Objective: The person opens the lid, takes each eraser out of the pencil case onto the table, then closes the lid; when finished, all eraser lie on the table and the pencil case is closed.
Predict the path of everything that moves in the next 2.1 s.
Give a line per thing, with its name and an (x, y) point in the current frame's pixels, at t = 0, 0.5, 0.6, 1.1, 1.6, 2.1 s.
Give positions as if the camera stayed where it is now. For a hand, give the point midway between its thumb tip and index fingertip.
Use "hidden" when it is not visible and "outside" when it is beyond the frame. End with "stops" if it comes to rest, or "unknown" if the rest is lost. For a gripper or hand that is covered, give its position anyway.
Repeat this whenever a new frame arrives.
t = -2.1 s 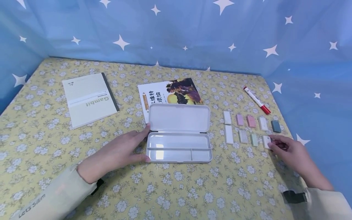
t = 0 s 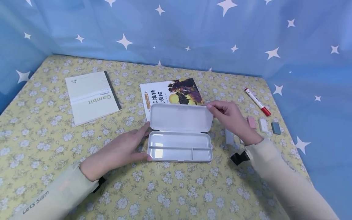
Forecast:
white plastic pencil case: (180, 133) (180, 141) (181, 144) stops
right hand: (210, 107) (210, 124) (210, 131) (205, 145) (204, 147) (205, 148)

